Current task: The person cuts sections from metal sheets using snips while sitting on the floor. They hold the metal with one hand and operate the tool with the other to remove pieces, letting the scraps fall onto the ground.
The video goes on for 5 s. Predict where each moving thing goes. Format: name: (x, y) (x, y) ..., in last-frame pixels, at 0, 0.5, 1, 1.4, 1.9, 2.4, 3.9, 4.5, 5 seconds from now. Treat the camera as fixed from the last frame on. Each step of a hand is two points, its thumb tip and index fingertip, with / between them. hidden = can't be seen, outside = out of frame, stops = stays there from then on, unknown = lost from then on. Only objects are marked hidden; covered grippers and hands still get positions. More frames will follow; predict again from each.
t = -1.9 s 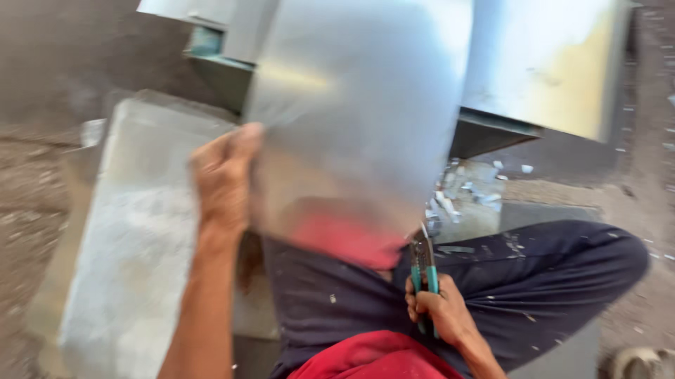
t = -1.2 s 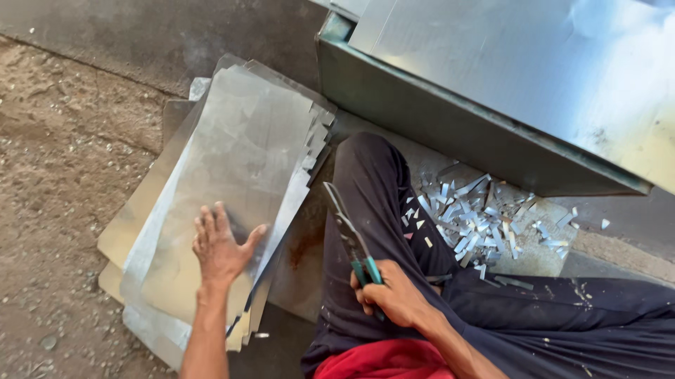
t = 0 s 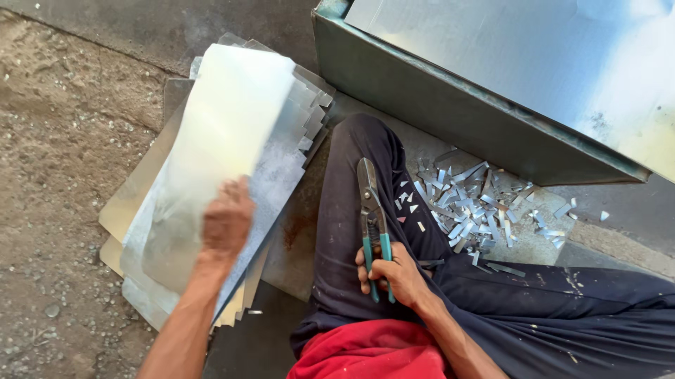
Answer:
tin snips with teal handles: (373, 223) (374, 226) (373, 225) (368, 227) (416, 254) (406, 250) (470, 272) (454, 278) (482, 286)
shiny metal sheet: (216, 168) (90, 164) (204, 181) (200, 133) stops
shiny metal sheet: (548, 58) (548, 58) (548, 58) (548, 58) (576, 38) (499, 79) (477, 79) (441, 61) (509, 82)
left hand: (237, 194)/(233, 182) (27, 220)/(16, 202) (257, 223)/(252, 224) (276, 147)/(272, 133) (386, 66)/(377, 46) (384, 168)/(389, 155) (483, 191)/(487, 198) (462, 190)/(446, 196) (466, 193)/(468, 187)
right hand: (374, 271)/(360, 261) (378, 272)/(363, 264) (376, 271)/(360, 262) (370, 272)/(352, 263) (416, 296)/(408, 281) (401, 301)/(390, 277) (443, 312)/(439, 278) (445, 325)/(443, 320) (449, 329)/(441, 302)

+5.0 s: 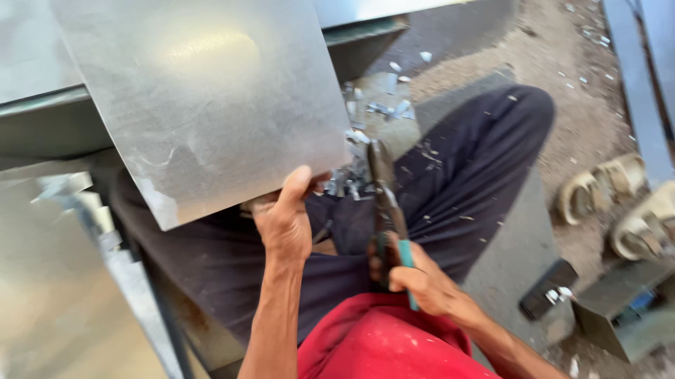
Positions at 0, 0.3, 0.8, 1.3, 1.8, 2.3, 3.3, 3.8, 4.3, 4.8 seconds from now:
tin snips with teal handles: (389, 219) (382, 214) (382, 212) (343, 232) (325, 225) (378, 206) (312, 247) (339, 239) (377, 238) (343, 236)
shiny metal sheet: (206, 79) (239, 69) (236, 82) (177, 129) (177, 134) (218, 108) (240, 93) (247, 86) (223, 23) (204, 82)
left hand: (301, 175)/(300, 165) (360, 151)/(354, 145) (364, 149)/(363, 146) (246, 227)/(211, 198) (238, 235)/(210, 207) (289, 208)/(288, 197) (226, 217)/(204, 217) (210, 180)/(209, 183) (338, 166)/(348, 150) (166, 234)/(172, 222)
right hand: (394, 278)/(374, 260) (382, 269)/(370, 254) (383, 265)/(369, 257) (382, 268)/(358, 255) (367, 256)/(351, 245) (410, 238)/(402, 230) (342, 291)/(319, 272) (368, 276)/(366, 272) (388, 277)/(387, 276) (383, 262)/(363, 252)

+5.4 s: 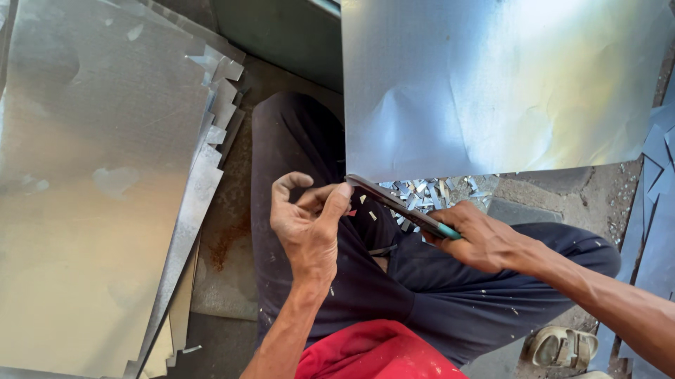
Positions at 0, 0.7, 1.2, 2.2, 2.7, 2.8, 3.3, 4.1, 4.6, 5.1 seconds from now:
tin snips with teal handles: (409, 214) (455, 271) (416, 258) (436, 266) (468, 271) (469, 269) (440, 274) (404, 248) (403, 234) (407, 237)
shiny metal sheet: (496, 79) (467, 61) (437, 94) (480, 79) (487, 89) (488, 90) (453, 58) (424, 73) (424, 67) (419, 69)
left hand: (345, 188)/(318, 175) (424, 147)/(427, 151) (362, 179)/(377, 170) (444, 109)/(428, 151) (510, 197)/(505, 196) (511, 197)/(506, 196) (472, 170)/(469, 164) (381, 185)/(357, 123) (382, 192)/(361, 128) (371, 198)/(365, 158)
right hand: (445, 246)/(437, 242) (456, 317)/(452, 316) (429, 314)/(406, 290) (436, 321)/(420, 296) (454, 316)/(441, 290) (456, 315)/(445, 295) (439, 330)/(420, 306) (423, 308)/(394, 265) (410, 282)/(401, 270) (419, 289)/(412, 280)

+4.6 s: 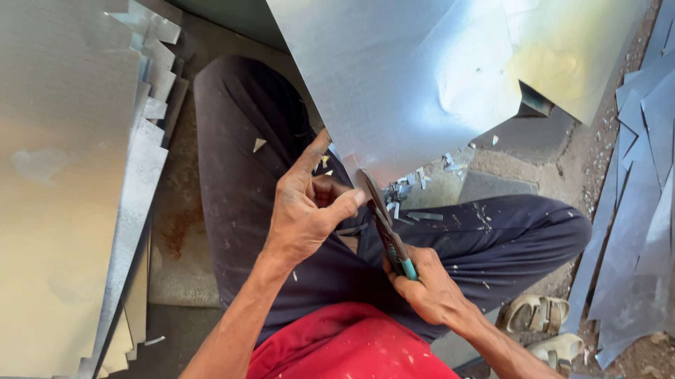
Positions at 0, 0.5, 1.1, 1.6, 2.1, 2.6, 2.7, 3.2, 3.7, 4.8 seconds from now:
tin snips with teal handles: (388, 232) (393, 234) (422, 259) (419, 257) (446, 273) (449, 250) (451, 250) (439, 271) (422, 242) (430, 282)
shiny metal sheet: (395, 58) (396, 59) outside outside (475, 78) (509, 98) (508, 97) (538, 71) (514, 50) (434, 3)
left hand: (360, 197)/(334, 128) (351, 201)/(341, 158) (340, 171)/(334, 165) (358, 183)/(359, 164) (476, 193)/(470, 184) (475, 203)/(472, 203) (473, 203)/(470, 203) (472, 189)/(466, 178) (461, 193)/(454, 187) (421, 178)/(429, 177)
right hand: (398, 281)/(389, 268) (408, 287)/(401, 277) (419, 310)/(408, 305) (416, 308)/(404, 303) (422, 311)/(408, 281) (429, 293)/(422, 263) (431, 293)/(424, 269) (437, 324)/(412, 289) (410, 290)/(395, 260) (423, 335)/(411, 322)

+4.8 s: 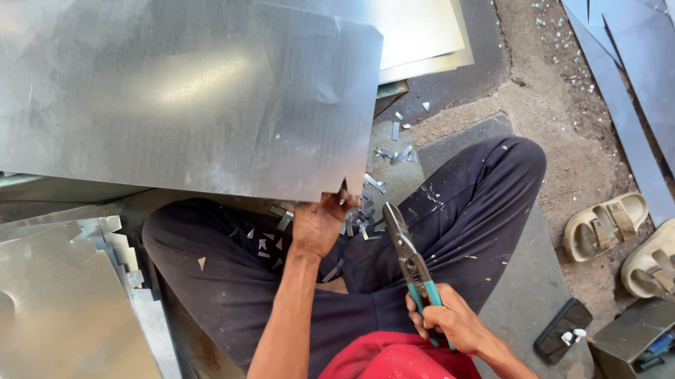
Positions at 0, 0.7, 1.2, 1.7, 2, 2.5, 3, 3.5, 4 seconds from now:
tin snips with teal handles: (413, 265) (395, 270) (356, 265) (351, 257) (372, 243) (364, 230) (292, 248) (299, 244) (300, 238)
shiny metal sheet: (185, 95) (169, 120) (190, 121) (194, 124) (165, 114) outside (142, 345) (69, 346) (69, 346)
shiny metal sheet: (417, 26) (417, 26) (417, 26) (417, 26) (417, 26) (417, 26) (417, 26) (417, 26) (297, 28)
left hand: (333, 189)/(340, 183) (304, 211)/(309, 213) (281, 249)/(261, 222) (285, 251)/(268, 234) (186, 226)/(209, 213) outside (219, 337)/(177, 334) (117, 166)/(89, 156) (181, 165)/(174, 176)
right hand: (428, 320)/(416, 312) (425, 308)/(410, 298) (394, 310)/(369, 293) (389, 288)/(382, 280) (403, 279)/(401, 275) (390, 266)/(387, 263) (327, 278)/(322, 274) (333, 275)/(331, 271) (332, 277)/(320, 271)

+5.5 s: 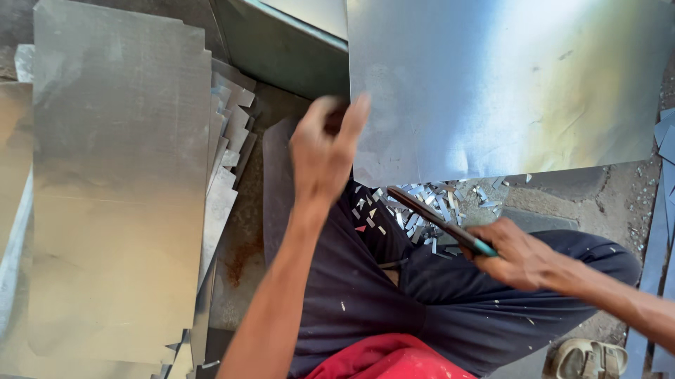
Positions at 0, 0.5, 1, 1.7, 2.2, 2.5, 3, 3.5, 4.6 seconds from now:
tin snips with teal handles: (448, 226) (448, 266) (430, 243) (465, 267) (489, 279) (491, 274) (459, 286) (442, 259) (474, 279)
shiny metal sheet: (501, 79) (438, 72) (475, 104) (507, 84) (534, 102) (513, 97) (476, 73) (431, 82) (482, 55)
left hand: (366, 109)/(347, 134) (424, 171)/(421, 178) (388, 177)/(392, 172) (438, 137)/(419, 181) (512, 202)/(507, 201) (509, 205)/(506, 201) (415, 183)/(410, 172) (404, 199)/(390, 151) (420, 184)/(419, 181)
right hand: (478, 261)/(474, 255) (460, 310)/(452, 303) (447, 292)/(429, 270) (478, 319)/(459, 303) (480, 328)/(464, 309) (480, 322)/(471, 316) (473, 343)/(443, 307) (457, 312)/(434, 286) (466, 325)/(459, 321)

